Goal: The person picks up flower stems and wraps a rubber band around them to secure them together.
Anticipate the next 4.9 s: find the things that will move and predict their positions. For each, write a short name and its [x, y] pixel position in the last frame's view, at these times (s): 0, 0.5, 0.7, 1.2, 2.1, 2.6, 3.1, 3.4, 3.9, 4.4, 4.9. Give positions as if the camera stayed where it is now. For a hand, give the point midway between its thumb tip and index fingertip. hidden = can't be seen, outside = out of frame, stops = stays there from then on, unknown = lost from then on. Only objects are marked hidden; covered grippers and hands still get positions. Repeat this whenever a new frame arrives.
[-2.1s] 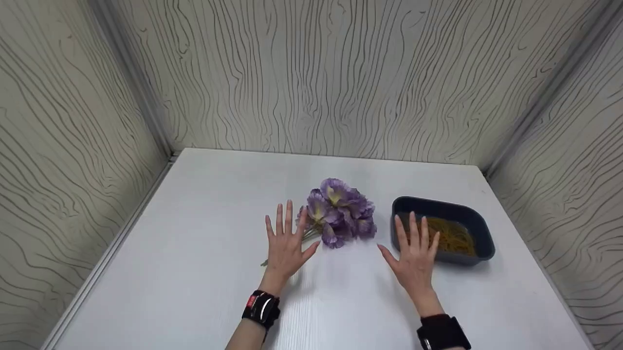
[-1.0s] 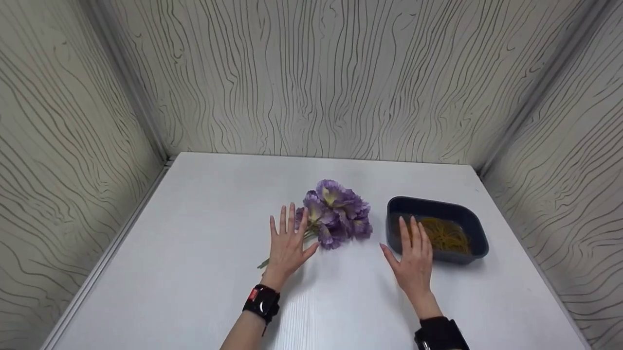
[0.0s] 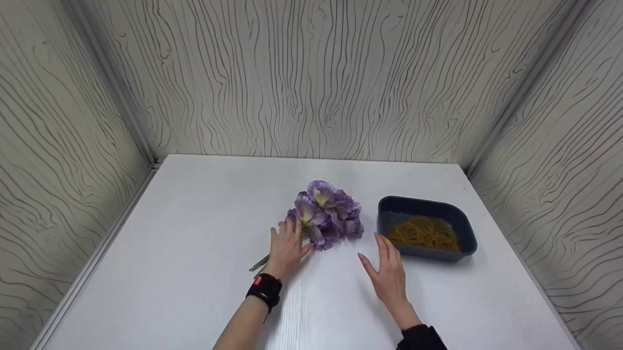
bunch of purple flowers: [318, 221] [318, 221] [318, 221] [318, 221] [327, 201] [333, 193] [332, 188] [324, 185] [315, 184] [307, 186] [299, 189]
left hand: [313, 240] [312, 242] [310, 243] [304, 243] [313, 228] [325, 221] [335, 215] [335, 216] [335, 216] [331, 221] [331, 226]
right hand: [375, 253] [371, 253] [370, 253] [368, 253] [363, 252] [357, 251] [345, 252] [339, 251] [335, 252] stops

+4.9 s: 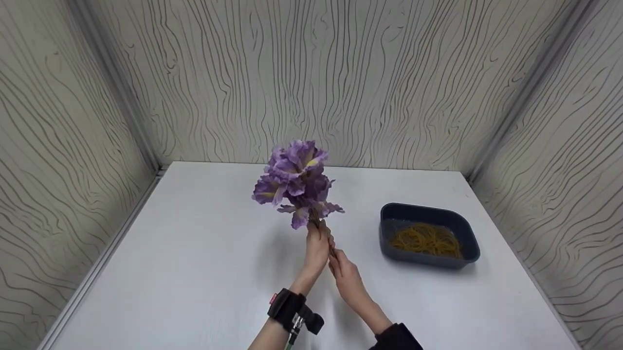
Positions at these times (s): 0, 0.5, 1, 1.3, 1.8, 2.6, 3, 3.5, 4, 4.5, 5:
bunch of purple flowers: [302, 194] [289, 206] [279, 221] [275, 224] [273, 228] [266, 228] stops
left hand: [333, 232] [331, 238] [334, 249] [335, 251] [334, 254] [326, 252] stops
right hand: [335, 262] [343, 262] [346, 261] [346, 260] [345, 261] [362, 240] [397, 234] [422, 248] [429, 252] [430, 249] [427, 236]

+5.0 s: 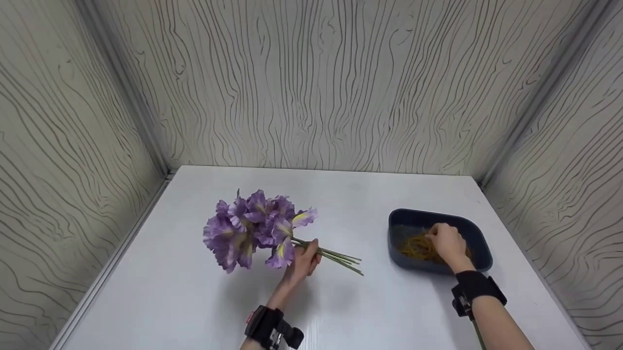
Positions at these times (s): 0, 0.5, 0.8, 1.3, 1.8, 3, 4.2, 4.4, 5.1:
bunch of purple flowers: [264, 232] [264, 232] [262, 231] [262, 229] [260, 228] [259, 227] [280, 223] stops
yellow rubber band: [427, 239] [424, 228] [421, 222] [391, 224] [371, 240] [367, 242] [354, 246] [349, 243] [349, 239]
left hand: [325, 259] [326, 258] [326, 255] [327, 252] [327, 250] [328, 249] [340, 262] stops
right hand: [434, 244] [436, 235] [431, 228] [406, 227] [386, 241] [383, 241] [354, 232] [350, 230] [355, 222]

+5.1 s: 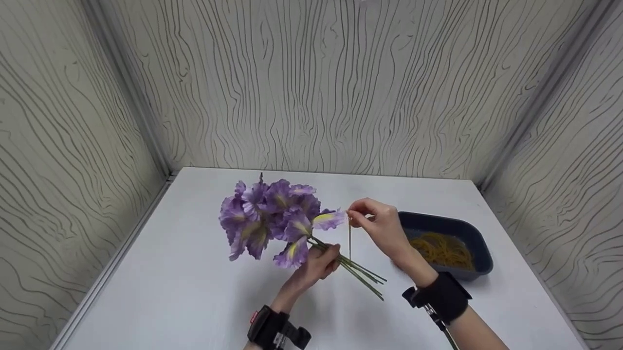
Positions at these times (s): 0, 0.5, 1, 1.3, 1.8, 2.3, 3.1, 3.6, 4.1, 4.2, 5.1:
bunch of purple flowers: [285, 224] [281, 223] [273, 225] [267, 227] [258, 234] [255, 237] [256, 238] [261, 238] [267, 233] [269, 232] [276, 226]
yellow rubber band: [350, 238] [356, 240] [354, 245] [349, 249] [339, 253] [335, 257] [341, 260] [350, 252] [366, 244] stops
left hand: [344, 265] [344, 266] [343, 260] [341, 253] [334, 247] [327, 244] [326, 247] [329, 249] [330, 257] [331, 260] [337, 269]
right hand: [356, 221] [368, 223] [363, 237] [357, 251] [345, 273] [347, 288] [359, 290] [377, 270] [397, 245] [399, 241] [392, 229]

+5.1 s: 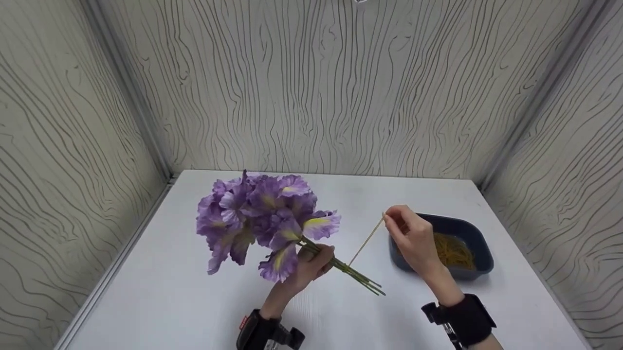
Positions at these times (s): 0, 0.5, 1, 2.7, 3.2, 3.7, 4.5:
bunch of purple flowers: [275, 225] [270, 227] [265, 228] [256, 247] [266, 243] [273, 232] [266, 228]
yellow rubber band: [365, 244] [359, 250] [351, 256] [335, 258] [357, 250] [362, 250] [358, 254]
left hand: [336, 267] [340, 268] [340, 265] [322, 252] [327, 256] [330, 264] [334, 269]
right hand: [391, 227] [375, 235] [360, 251] [354, 284] [379, 258] [394, 243] [377, 243]

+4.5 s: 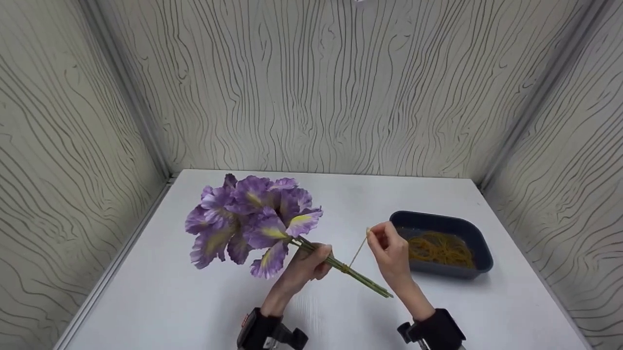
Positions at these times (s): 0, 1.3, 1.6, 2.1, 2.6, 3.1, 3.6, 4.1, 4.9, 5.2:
bunch of purple flowers: [266, 227] [243, 246] [244, 247] [243, 240] [247, 239] [245, 238] [250, 234] [269, 221] [295, 216] [289, 211]
yellow rubber band: [357, 253] [334, 253] [334, 253] [345, 254] [351, 257] [352, 257] [354, 261] [353, 267] [353, 271] [348, 278]
left hand: [333, 268] [321, 250] [317, 250] [317, 254] [319, 257] [320, 256] [322, 261] [329, 266] [344, 279] [341, 273]
right hand: [377, 242] [340, 281] [349, 279] [373, 265] [380, 263] [381, 264] [376, 265] [361, 263] [356, 257] [352, 271]

